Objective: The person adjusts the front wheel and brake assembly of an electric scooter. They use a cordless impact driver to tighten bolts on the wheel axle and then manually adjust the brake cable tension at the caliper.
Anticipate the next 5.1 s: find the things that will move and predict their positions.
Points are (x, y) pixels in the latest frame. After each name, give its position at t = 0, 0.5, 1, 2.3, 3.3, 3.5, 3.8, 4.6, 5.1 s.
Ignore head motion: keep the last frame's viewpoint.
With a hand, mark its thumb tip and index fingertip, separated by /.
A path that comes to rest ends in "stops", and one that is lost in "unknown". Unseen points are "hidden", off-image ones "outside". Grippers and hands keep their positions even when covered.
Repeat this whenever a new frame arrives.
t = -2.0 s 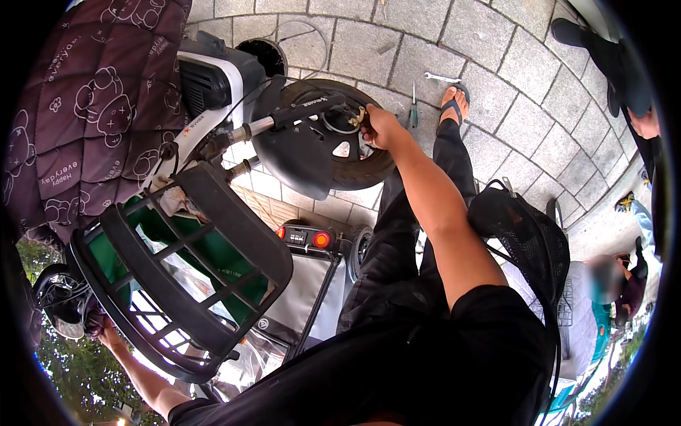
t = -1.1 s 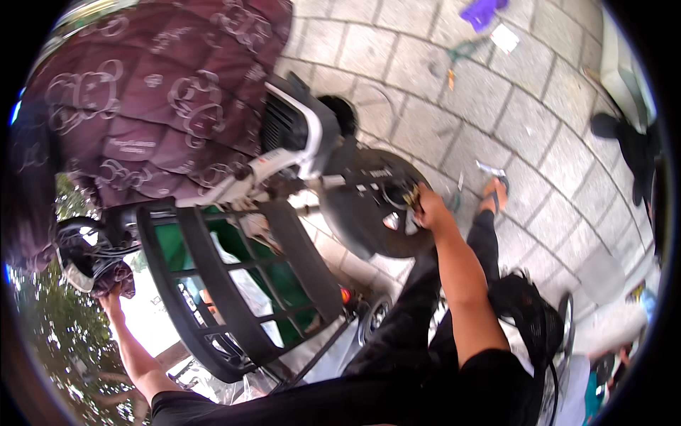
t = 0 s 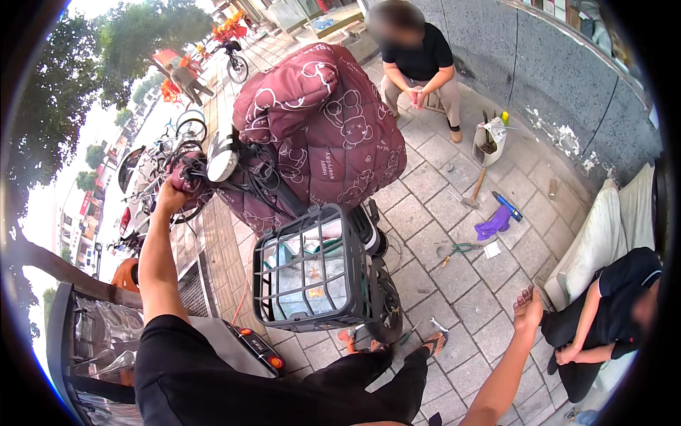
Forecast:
electric scooter with basket and maroon quilted cover: (309, 202) (320, 206) (299, 214) (306, 215) (293, 233) (294, 238) (297, 237) (301, 240) (279, 217)
left hand: (192, 195)/(187, 181) (214, 182)/(205, 158) (201, 189)/(195, 165) (205, 187)/(198, 162) (177, 185)/(175, 179) (159, 177)/(153, 175) (151, 176)/(140, 171) (149, 174)/(144, 171) (146, 169)/(142, 157)
right hand: (537, 288)/(530, 286) (518, 412)/(521, 403) unknown

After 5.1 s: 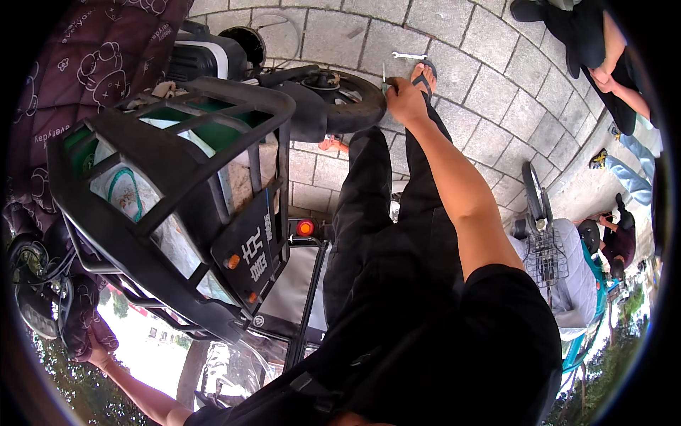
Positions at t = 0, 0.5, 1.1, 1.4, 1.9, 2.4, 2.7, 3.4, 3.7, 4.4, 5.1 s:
black scooter front wheel: (335, 101) (330, 104) (329, 101) (328, 100) (329, 101) (324, 101) stops
left hand: (86, 327)/(78, 326) (83, 325)/(71, 325) (98, 342)/(79, 330) (95, 331)/(75, 333) (92, 322)/(76, 327) (77, 347)/(79, 329) (96, 330)/(89, 329) (96, 327)/(88, 329) stops
right hand: (386, 90)/(387, 84) (356, 134)/(355, 100) (379, 138)/(386, 104) (343, 149)/(345, 113) (382, 132)/(380, 107) (356, 84)/(362, 81) (346, 89)/(346, 89) (345, 85)/(347, 83) (345, 90)/(347, 88) (347, 89)/(347, 87) (346, 86)/(347, 80)

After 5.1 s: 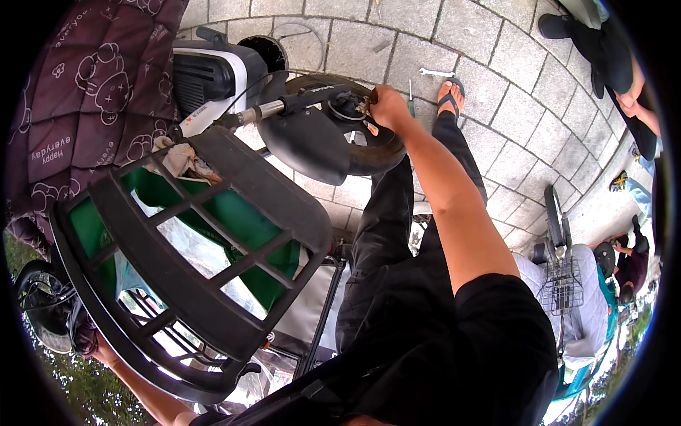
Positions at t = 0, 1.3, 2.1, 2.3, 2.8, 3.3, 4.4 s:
electric scooter with basket and maroon quilted cover: (172, 165) (149, 148) (128, 184) (140, 170) (138, 175) (137, 173) (117, 258)
black scooter front wheel: (346, 122) (377, 118) (370, 120) (380, 124) (377, 126) (378, 129) (331, 298)
left hand: (98, 327)/(86, 329) (95, 312)/(77, 310) (96, 317)/(73, 313) (108, 356)/(75, 326) (92, 302)/(76, 299) (95, 306)/(80, 302) (203, 311)/(220, 267)
right hand: (372, 103)/(374, 96) (449, 162)/(456, 157) (365, 154)/(373, 119) (416, 156)/(422, 135) (354, 161)/(365, 129) (358, 162)/(365, 132) (214, 249)/(233, 196)

